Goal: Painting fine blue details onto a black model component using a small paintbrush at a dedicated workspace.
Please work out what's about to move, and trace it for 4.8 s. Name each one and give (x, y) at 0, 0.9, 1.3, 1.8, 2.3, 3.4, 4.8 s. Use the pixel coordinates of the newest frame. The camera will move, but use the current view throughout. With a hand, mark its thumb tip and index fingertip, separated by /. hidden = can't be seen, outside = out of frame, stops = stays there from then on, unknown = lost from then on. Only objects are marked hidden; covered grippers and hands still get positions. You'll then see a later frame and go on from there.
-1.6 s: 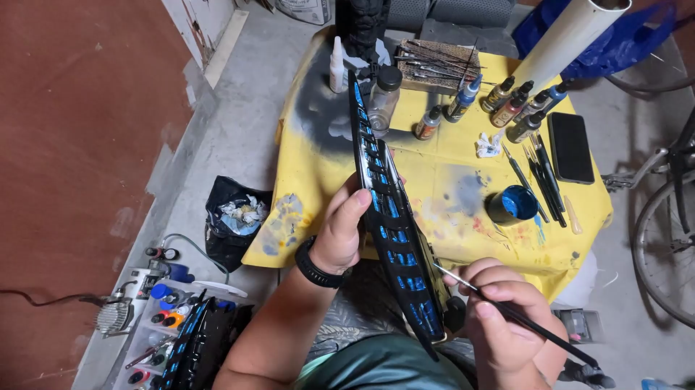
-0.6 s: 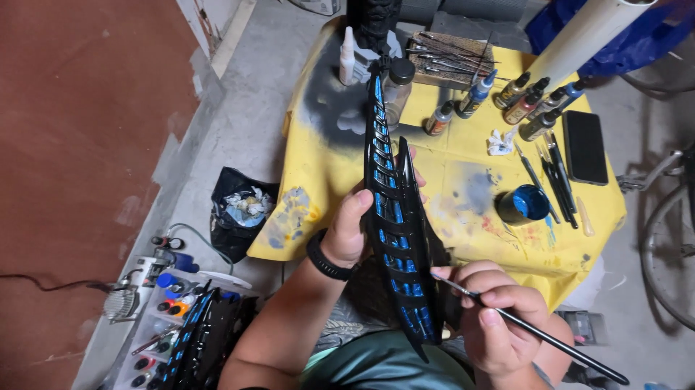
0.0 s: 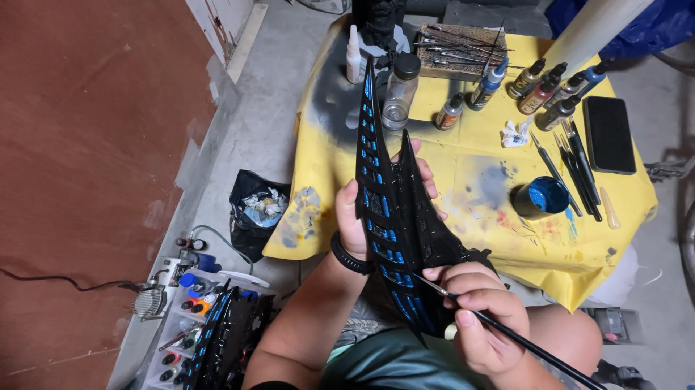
black model wing with blue details: (395, 214) (402, 217) (405, 220) (405, 221) (405, 221) (406, 221) (422, 217)
long black fine paintbrush: (508, 331) (500, 322) (487, 324) (481, 324) (485, 321) (493, 316) (506, 310)
left hand: (356, 183)/(416, 143) (368, 178)/(418, 147) (372, 183)/(422, 150) (374, 183)/(422, 150) (373, 185)/(421, 151) (376, 186)/(425, 154) (395, 202)/(441, 180)
right hand: (464, 313)/(460, 304) (457, 296)/(456, 287) (442, 296)/(443, 286) (435, 294)/(435, 285) (438, 291)/(438, 282) (444, 290)/(444, 285) (460, 288)/(456, 282)

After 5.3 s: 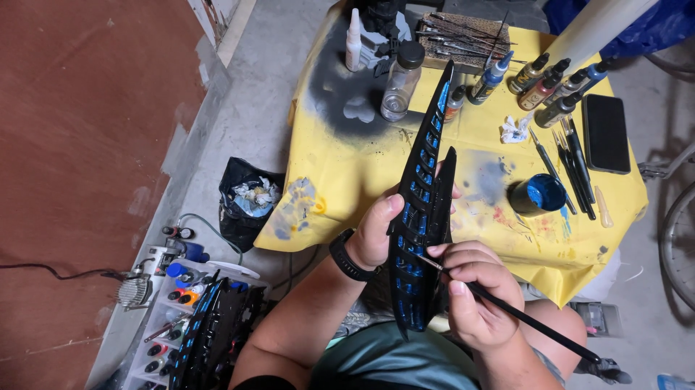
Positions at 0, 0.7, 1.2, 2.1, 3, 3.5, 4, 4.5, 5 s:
left hand: (399, 197)/(446, 190) (400, 197)/(448, 187) (401, 197)/(448, 184) (400, 196)/(446, 185) (400, 196)/(447, 181) (401, 197)/(448, 184) (401, 197)/(446, 180) (393, 191)/(447, 167) (388, 187)/(445, 161)

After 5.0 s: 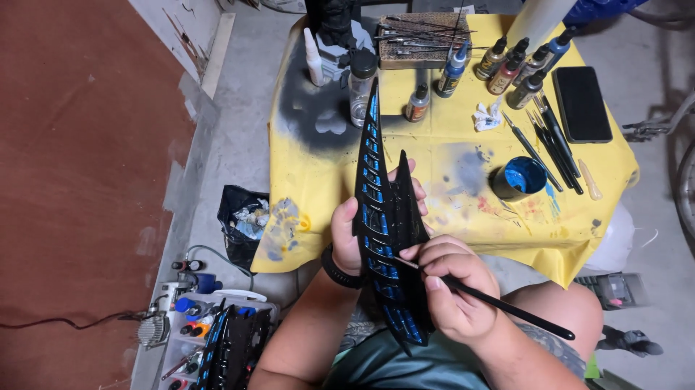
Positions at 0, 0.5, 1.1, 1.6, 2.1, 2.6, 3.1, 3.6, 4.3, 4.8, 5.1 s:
black model wing with blue details: (389, 230) (392, 225) (391, 223) (390, 223) (390, 221) (388, 223) (388, 227) (368, 230) (371, 217) stops
long black fine paintbrush: (484, 297) (485, 307) (472, 311) (468, 311) (472, 306) (493, 286) (488, 294) (617, 260) (564, 177) (599, 194) (540, 236)
left hand: (354, 200)/(410, 164) (358, 219)/(416, 172) (360, 221)/(420, 180) (359, 220)/(416, 191) (360, 217)/(417, 182) (358, 199)/(402, 170) (356, 207)/(415, 168) (328, 198)/(371, 161) (332, 184)/(373, 158) (337, 185)/(376, 157) (338, 184)/(377, 169)
right hand: (432, 277)/(430, 273) (432, 288)/(426, 287) (420, 290)/(422, 283) (418, 289)/(420, 282) (423, 286)/(422, 281) (452, 276)/(448, 267) (448, 283)/(442, 274) (583, 247)/(584, 233) (540, 176)/(542, 169) (575, 183)/(573, 176) (495, 220)/(504, 215)

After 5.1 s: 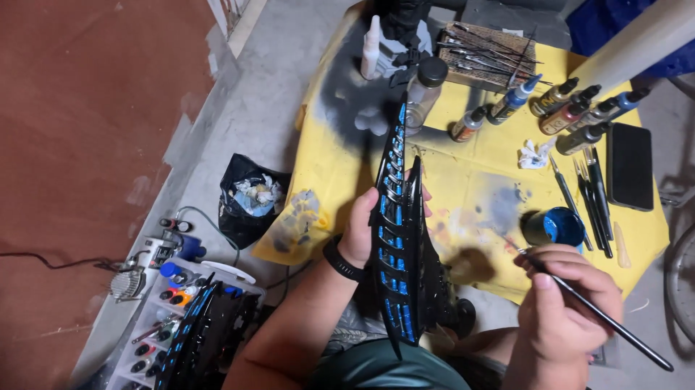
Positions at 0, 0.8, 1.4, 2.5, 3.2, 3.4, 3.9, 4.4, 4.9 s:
long black fine paintbrush: (586, 303) (511, 288) (469, 298) (443, 296) (442, 296) (442, 296) (447, 300) (448, 299) (441, 297)
left hand: (374, 190)/(418, 184) (381, 184)/(422, 195) (391, 187)/(425, 196) (394, 188)/(426, 198) (392, 186)/(420, 191) (393, 187)/(423, 193) (394, 189)/(422, 192) (390, 185)/(428, 198) (393, 188)/(427, 199)
right hand: (539, 273)/(549, 270) (475, 269)/(479, 261) (438, 275)/(439, 263) (413, 266)/(417, 257) (411, 265)/(416, 256) (412, 265)/(416, 256) (415, 268)/(420, 260) (415, 266)/(423, 258) (411, 266)/(418, 255)

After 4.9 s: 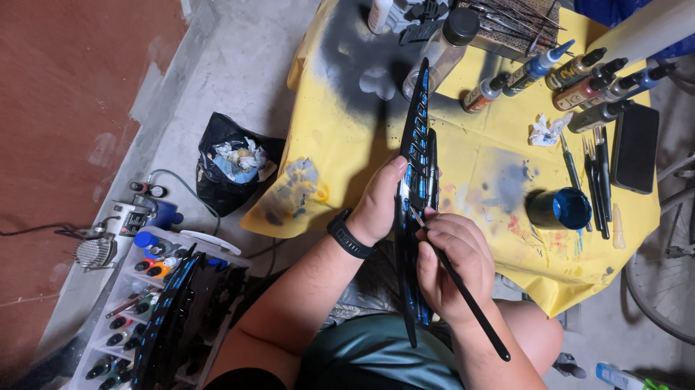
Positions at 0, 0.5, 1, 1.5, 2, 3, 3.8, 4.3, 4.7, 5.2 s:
black model wing with blue details: (415, 207) (415, 207) (415, 206) (415, 207) (405, 219) (412, 221) (410, 223) (409, 223) (414, 221) (414, 220)
long black fine paintbrush: (459, 283) (458, 281) (461, 281) (473, 282) (573, 273) (595, 283) (579, 283) (604, 293) (653, 253) (606, 222)
left hand: (401, 160)/(438, 174) (402, 160)/(438, 173) (401, 159)/(439, 172) (399, 161)/(437, 174) (386, 159)/(437, 147) (392, 171)/(439, 145) (390, 179)/(439, 155) (391, 177)/(432, 159) (396, 171)/(441, 158) (393, 167)/(445, 165)
right hand: (426, 248)/(434, 237) (425, 246)/(432, 237) (427, 246)/(435, 238) (431, 244)/(436, 231) (541, 251)/(540, 245) (565, 264)/(560, 253) (549, 263)/(544, 254) (579, 266)/(571, 255) (625, 230)/(623, 225) (586, 211)/(590, 206)

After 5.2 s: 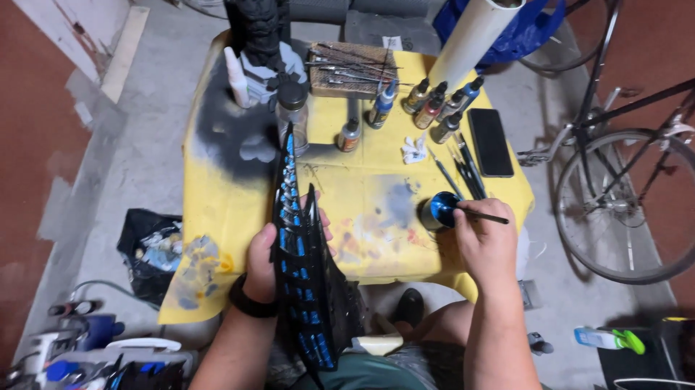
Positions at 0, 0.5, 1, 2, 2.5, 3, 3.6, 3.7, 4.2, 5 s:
black model wing with blue details: (304, 265) (305, 261) (241, 238) (306, 262) (315, 262) stops
long black fine paintbrush: (476, 213) (509, 228) (414, 270) (401, 237) (406, 247) (403, 260) (397, 274) (396, 276) (394, 277) (390, 278)
left hand: (266, 225)/(321, 207) (271, 217)/(311, 196) (180, 194)/(231, 157) (281, 253)/(318, 211) (304, 276)/(330, 216) (307, 282)/(332, 226) stops
right hand: (458, 209)/(460, 204) (487, 218)/(492, 214) (385, 267)/(385, 255) (367, 223)/(365, 216) (372, 228)/(373, 219) (368, 242)/(367, 234) (359, 252)/(358, 244) (358, 254)/(357, 243) (355, 254)/(356, 242) (353, 252)/(354, 241)

